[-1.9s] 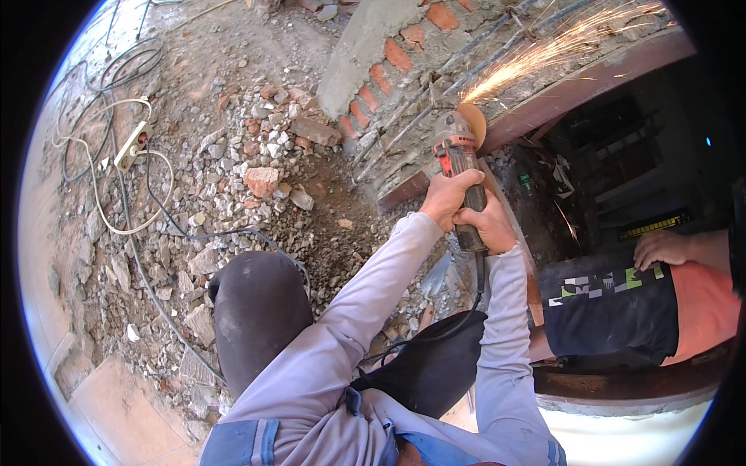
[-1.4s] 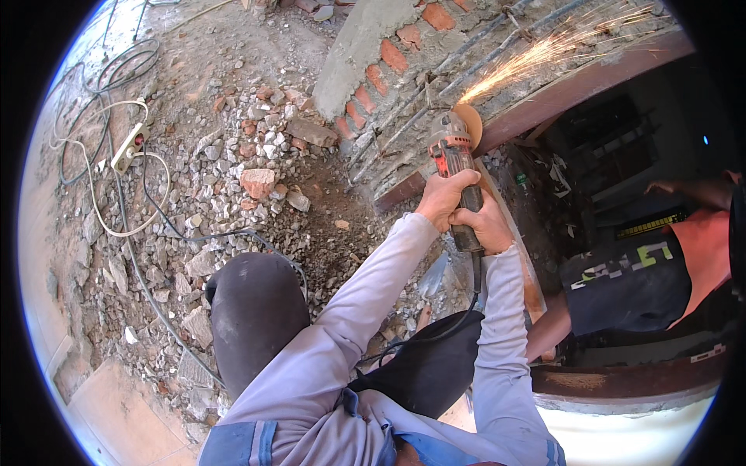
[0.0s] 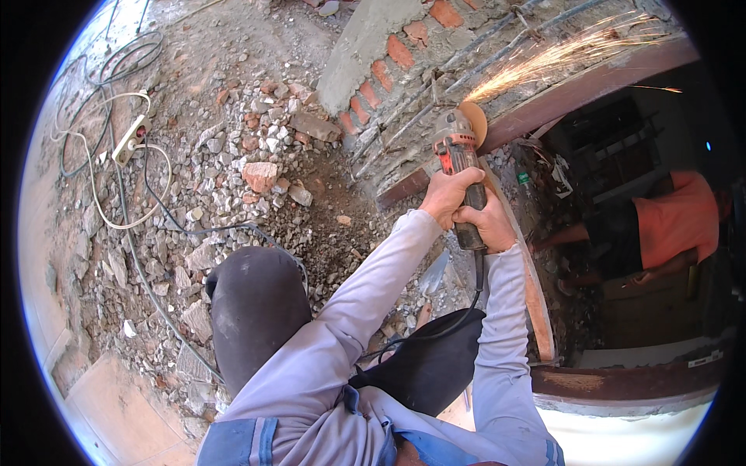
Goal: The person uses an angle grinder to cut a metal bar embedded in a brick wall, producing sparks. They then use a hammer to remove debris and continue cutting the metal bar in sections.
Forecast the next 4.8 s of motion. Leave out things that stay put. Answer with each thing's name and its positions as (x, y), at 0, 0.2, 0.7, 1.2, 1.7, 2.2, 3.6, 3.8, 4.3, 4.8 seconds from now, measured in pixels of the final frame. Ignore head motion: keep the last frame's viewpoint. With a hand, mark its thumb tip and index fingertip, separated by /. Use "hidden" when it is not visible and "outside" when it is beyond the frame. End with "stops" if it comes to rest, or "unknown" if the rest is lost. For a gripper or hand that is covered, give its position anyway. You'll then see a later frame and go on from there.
angle grinder: (460, 163) (461, 164) (461, 163) (461, 163) (462, 164) (466, 197) (253, 98) (201, 107) (189, 141) (210, 187)
wooden-handled hammer: hidden hidden hidden hidden hidden hidden (452, 355) (452, 355) (452, 355) (471, 334)
pointed masonry trowel: (430, 284) (430, 284) (430, 284) (430, 284) (430, 284) (430, 284) (430, 284) (430, 284) (441, 291) (439, 238)
left hand: (479, 170)/(475, 175) (478, 171)/(474, 176) (481, 171)/(477, 174) (479, 170)/(476, 175) (479, 170)/(476, 175) (450, 177)/(472, 182) (242, 61)/(271, 53) (199, 68)/(217, 63) (193, 107)/(216, 94) (192, 151)/(216, 142)
right hand: (456, 211)/(460, 194) (456, 211)/(460, 195) (458, 211)/(461, 194) (458, 214)/(461, 189) (458, 212)/(461, 193) (459, 250)/(462, 218) (541, 255)/(538, 259) (470, 319)/(469, 317) (408, 335)/(420, 335) (417, 269)/(426, 267)

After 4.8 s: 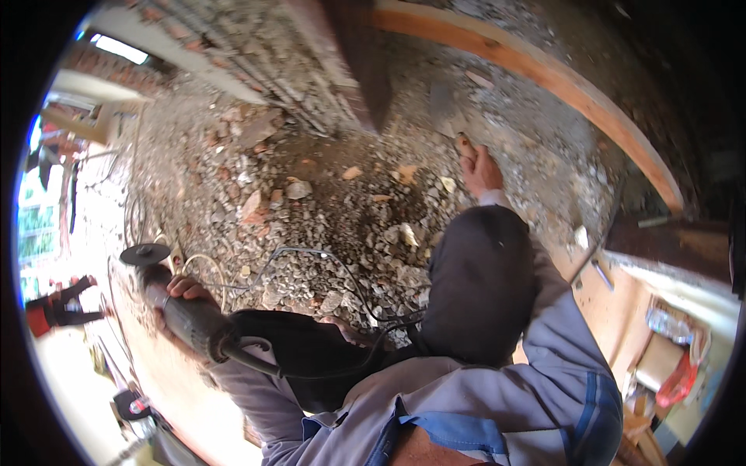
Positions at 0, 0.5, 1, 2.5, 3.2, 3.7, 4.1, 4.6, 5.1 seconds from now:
angle grinder: (184, 309) (192, 314) (195, 316) (191, 317) (196, 319) (196, 324) (200, 324) (185, 279) (186, 257)
wooden-handled hammer: (536, 246) (535, 208) (527, 144) (204, 196) (217, 194) (147, 167) hidden (241, 165) hidden
left hand: (155, 314)/(164, 286) (161, 312)/(172, 280) (160, 315)/(170, 291) (163, 318)/(173, 297) (165, 312)/(178, 292) (169, 320)/(181, 298) (171, 319)/(182, 300) (167, 275)/(179, 257) (166, 252)/(180, 234)
right hand: (465, 161)/(477, 151) (519, 267)/(524, 260) (524, 156)/(523, 148) (279, 127)/(278, 123) (294, 135)/(296, 148) unknown

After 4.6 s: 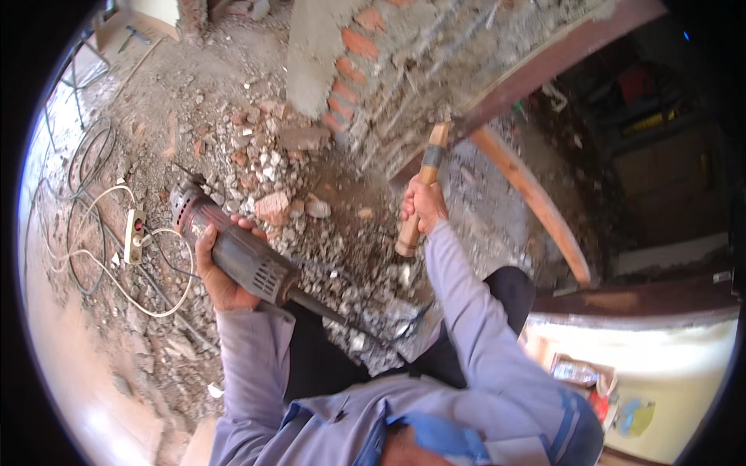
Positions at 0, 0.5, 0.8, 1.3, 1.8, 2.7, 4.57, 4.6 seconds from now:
angle grinder: (231, 246) (235, 222) (230, 219) (219, 215) (266, 306) outside (102, 145) (103, 146)
wooden-handled hammer: (427, 177) (697, 107) (499, 169) (430, 173) (459, 232) hidden hidden hidden
left hand: (209, 230)/(230, 217) (211, 204)/(235, 193) (204, 199)/(225, 183) (199, 200)/(220, 189) (237, 282)/(263, 270) unknown
right hand: (413, 177)/(416, 183) (690, 139)/(685, 127) (465, 176)/(464, 178) (407, 169)/(411, 169) (451, 246)/(453, 247) outside (98, 114)/(96, 141) (98, 113)/(96, 139)

